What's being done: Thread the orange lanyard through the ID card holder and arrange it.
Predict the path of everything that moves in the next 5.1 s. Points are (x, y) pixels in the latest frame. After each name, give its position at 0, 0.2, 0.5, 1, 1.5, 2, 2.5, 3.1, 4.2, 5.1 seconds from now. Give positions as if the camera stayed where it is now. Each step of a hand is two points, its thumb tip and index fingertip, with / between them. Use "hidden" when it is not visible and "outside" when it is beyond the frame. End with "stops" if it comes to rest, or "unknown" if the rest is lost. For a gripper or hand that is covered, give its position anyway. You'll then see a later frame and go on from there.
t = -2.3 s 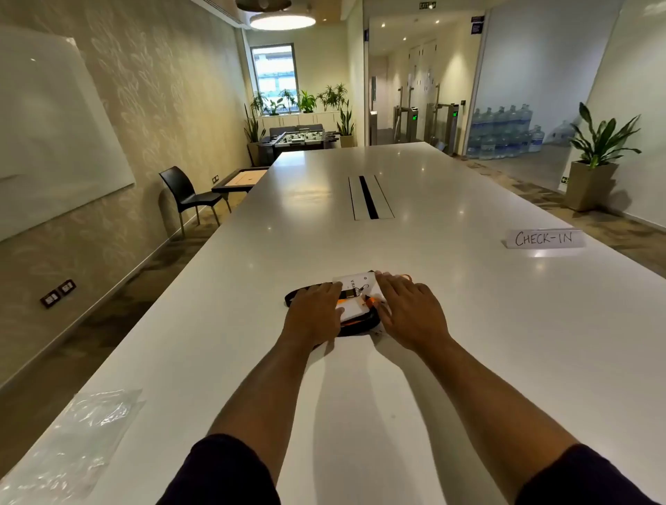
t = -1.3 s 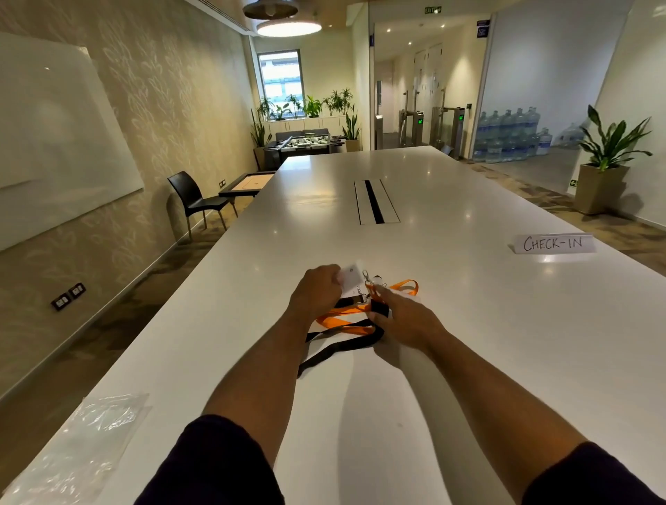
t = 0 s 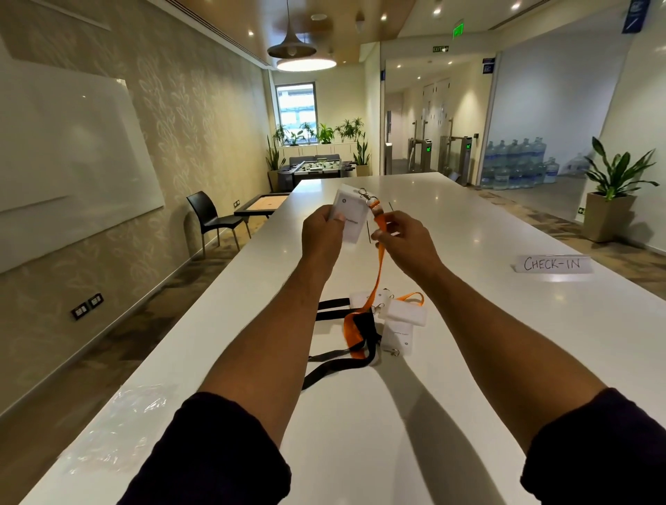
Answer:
ID card holder with orange lanyard: (351, 214) (340, 218) (324, 221) (325, 242) (363, 245) (379, 243) (370, 225) (360, 221) (379, 293) (375, 268)
left hand: (338, 215)/(339, 208) (324, 222)/(324, 211) (310, 228)/(309, 216) (314, 238)/(316, 239) (348, 249)/(355, 238) (366, 239)/(364, 234) (359, 228)/(352, 225) (349, 226)/(341, 222) (368, 289)/(371, 277) (367, 259)/(366, 252)
right hand: (380, 227)/(380, 220) (393, 205)/(389, 201) (401, 185)/(399, 186) (392, 198)/(400, 207) (385, 257)/(378, 232) (379, 262)/(377, 243) (369, 266)/(369, 270) (373, 268)/(362, 285) (410, 235)/(395, 252) (376, 272)/(379, 251)

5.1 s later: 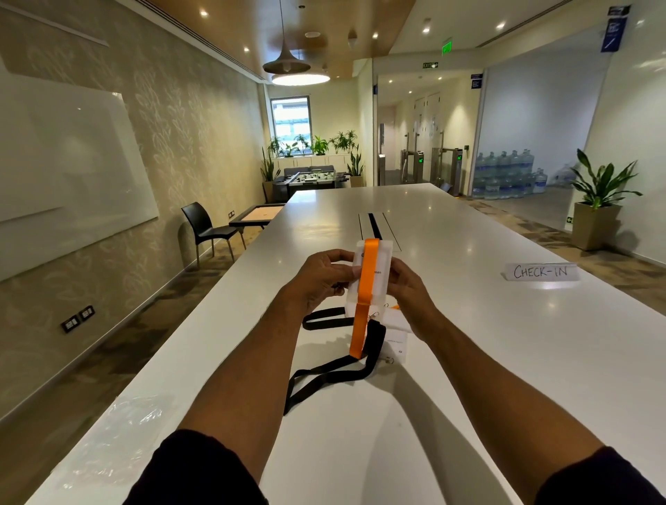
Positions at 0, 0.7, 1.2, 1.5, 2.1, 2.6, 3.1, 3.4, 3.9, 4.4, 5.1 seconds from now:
ID card holder with orange lanyard: (369, 277) (362, 252) (356, 250) (357, 253) (363, 257) (365, 254) (358, 255) (352, 259) (364, 298) (364, 311) (361, 325)
left hand: (362, 268)/(360, 261) (354, 249)/(345, 243) (347, 251)/(338, 247) (352, 254)/(341, 249) (356, 258)/(346, 253) (358, 256)/(349, 250) (348, 252)/(341, 249) (345, 253)/(337, 251) (359, 286)/(352, 281) (363, 298)/(356, 290) (360, 312)/(357, 302)
right hand: (371, 281)/(373, 260) (369, 290)/(359, 295) (362, 297)/(351, 305) (362, 298)/(353, 306) (365, 291)/(362, 303) (369, 286)/(361, 298) (364, 298)/(353, 310) (357, 298)/(352, 304) (375, 274)/(372, 268) (380, 291)/(376, 272) (373, 300)/(371, 298)

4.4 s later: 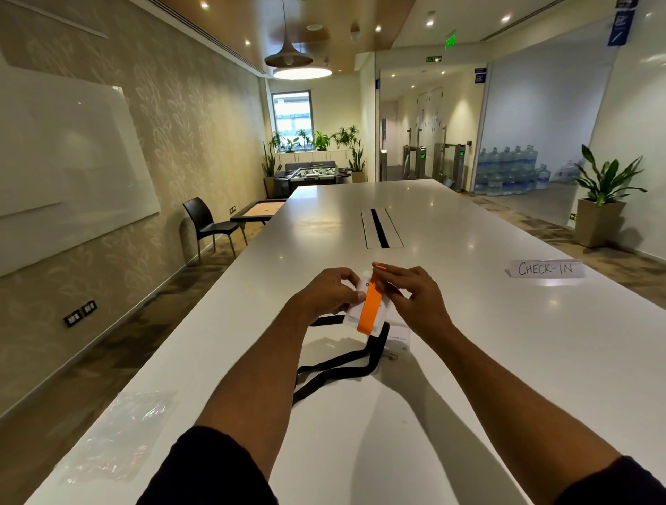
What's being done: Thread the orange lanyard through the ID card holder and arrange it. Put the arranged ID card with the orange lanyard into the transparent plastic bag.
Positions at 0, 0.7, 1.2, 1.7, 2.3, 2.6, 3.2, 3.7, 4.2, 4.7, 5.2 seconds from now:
ID card holder with orange lanyard: (368, 307) (365, 321) (349, 328) (348, 341) (343, 346) (344, 346) (345, 348) (350, 351) (352, 353) (368, 350) (393, 343)
transparent plastic bag: (119, 434) (119, 434) (119, 434) (119, 434) (119, 434) (119, 434) (121, 456) (128, 446) (123, 443) (221, 367) (345, 349)
left hand: (367, 294)/(359, 286) (364, 309)/(361, 299) (345, 303)/(334, 310) (187, 364)/(183, 360) (153, 427)/(138, 415) (161, 437)/(138, 420) (146, 428)/(136, 410) (147, 432)/(128, 407) (118, 415)/(122, 415) (231, 343)/(235, 342) (326, 341)/(315, 330)
right hand: (384, 287)/(380, 268) (377, 296)/(375, 294) (366, 314)/(366, 321) (362, 326)/(362, 328) (356, 329)/(359, 328) (357, 329)/(359, 330) (359, 331)/(360, 330) (366, 334)/(366, 333) (368, 334)/(368, 334) (388, 334)/(387, 338) (411, 343)/(412, 348)

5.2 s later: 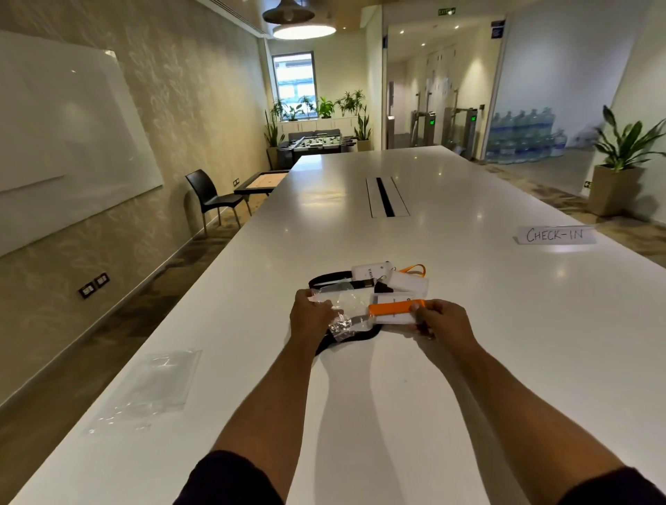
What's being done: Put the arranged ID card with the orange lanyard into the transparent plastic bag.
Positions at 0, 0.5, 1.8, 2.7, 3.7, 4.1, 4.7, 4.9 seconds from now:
ID card holder with orange lanyard: (395, 307) (401, 305) (379, 289) (372, 288) (384, 292) (389, 286) (365, 260) (359, 252)
transparent plastic bag: (347, 310) (357, 321) (341, 285) (354, 273) (378, 288) (380, 283) (341, 266) (339, 255)
left hand: (329, 305)/(318, 295) (364, 338)/(347, 321) (343, 292)/(339, 295) (361, 287)/(356, 293) (383, 288)/(379, 291) (393, 296)/(392, 278) (377, 280)/(382, 283) (365, 267)/(374, 271)
right hand: (414, 307)/(414, 312) (419, 306)/(418, 308) (399, 289)/(399, 289) (380, 285)/(379, 288) (385, 298)/(388, 293) (393, 287)/(396, 279) (383, 274)/(380, 275) (374, 265)/(372, 267)

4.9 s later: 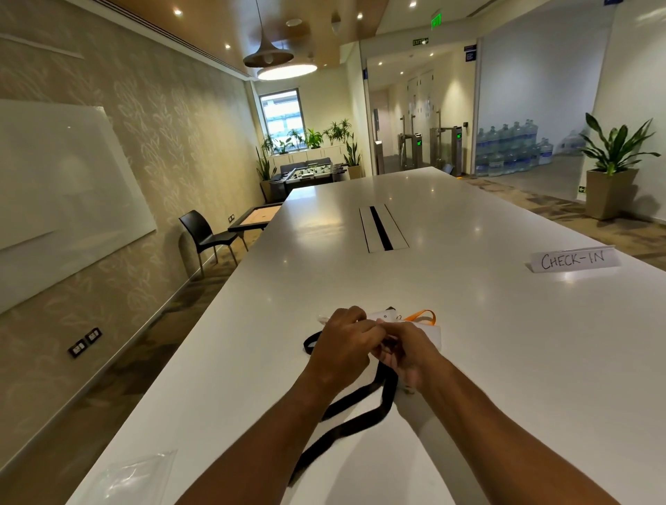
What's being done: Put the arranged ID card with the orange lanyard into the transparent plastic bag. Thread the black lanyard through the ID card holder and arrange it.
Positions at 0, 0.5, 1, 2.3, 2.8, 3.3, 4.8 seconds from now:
ID card holder with orange lanyard: (357, 309) (340, 288) stops
transparent plastic bag: (333, 322) (340, 281) (343, 286) (338, 293) stops
ID card holder with black lanyard: (401, 381) (401, 381) (401, 381) (401, 381) (402, 368) (392, 382) (396, 343)
left hand: (367, 332)/(378, 334) (337, 302)/(342, 300) (336, 301)/(339, 309) (337, 337)/(343, 340) (396, 378)/(378, 376) (368, 372)/(369, 365) (336, 319)/(321, 324)
right hand: (376, 324)/(374, 324) (356, 297)/(358, 290) (346, 305)/(351, 304) (382, 323)/(384, 325) (396, 371)/(391, 352) (379, 403)/(381, 379) (419, 321)/(403, 306)

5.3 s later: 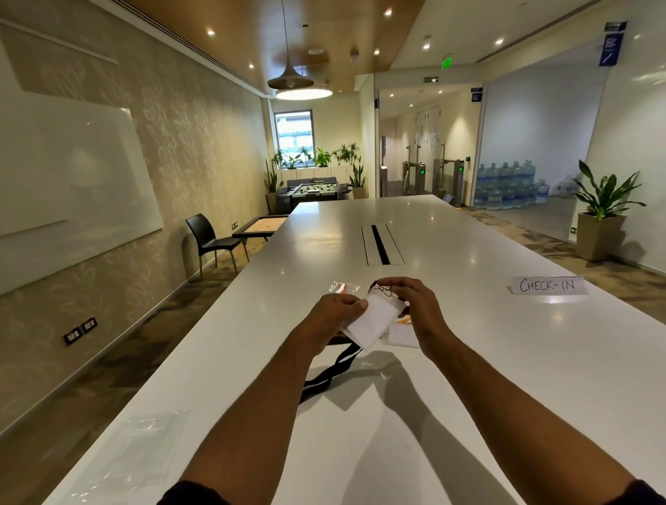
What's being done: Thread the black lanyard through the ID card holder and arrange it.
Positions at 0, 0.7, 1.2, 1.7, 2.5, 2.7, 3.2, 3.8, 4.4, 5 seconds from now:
ID card holder with black lanyard: (373, 318) (357, 310) (389, 316) (346, 325) (364, 289) (350, 265) (337, 256) (288, 254) (285, 258) (360, 283)
left hand: (364, 304)/(367, 310) (357, 300)/(369, 298) (379, 291)/(384, 307) (350, 303)/(358, 298) (354, 264)/(354, 259) (336, 249)/(331, 248) (318, 246)/(309, 248) (272, 248)/(263, 251) (267, 251)/(257, 254) (352, 265)/(345, 266)
right hand: (399, 290)/(381, 283) (386, 292)/(380, 293) (385, 279)/(385, 284) (391, 277)/(395, 310) (369, 303)/(364, 289) (365, 303)/(358, 297) (368, 349)/(363, 347) (433, 362)/(435, 365) (430, 362)/(434, 380) (353, 323)/(360, 291)

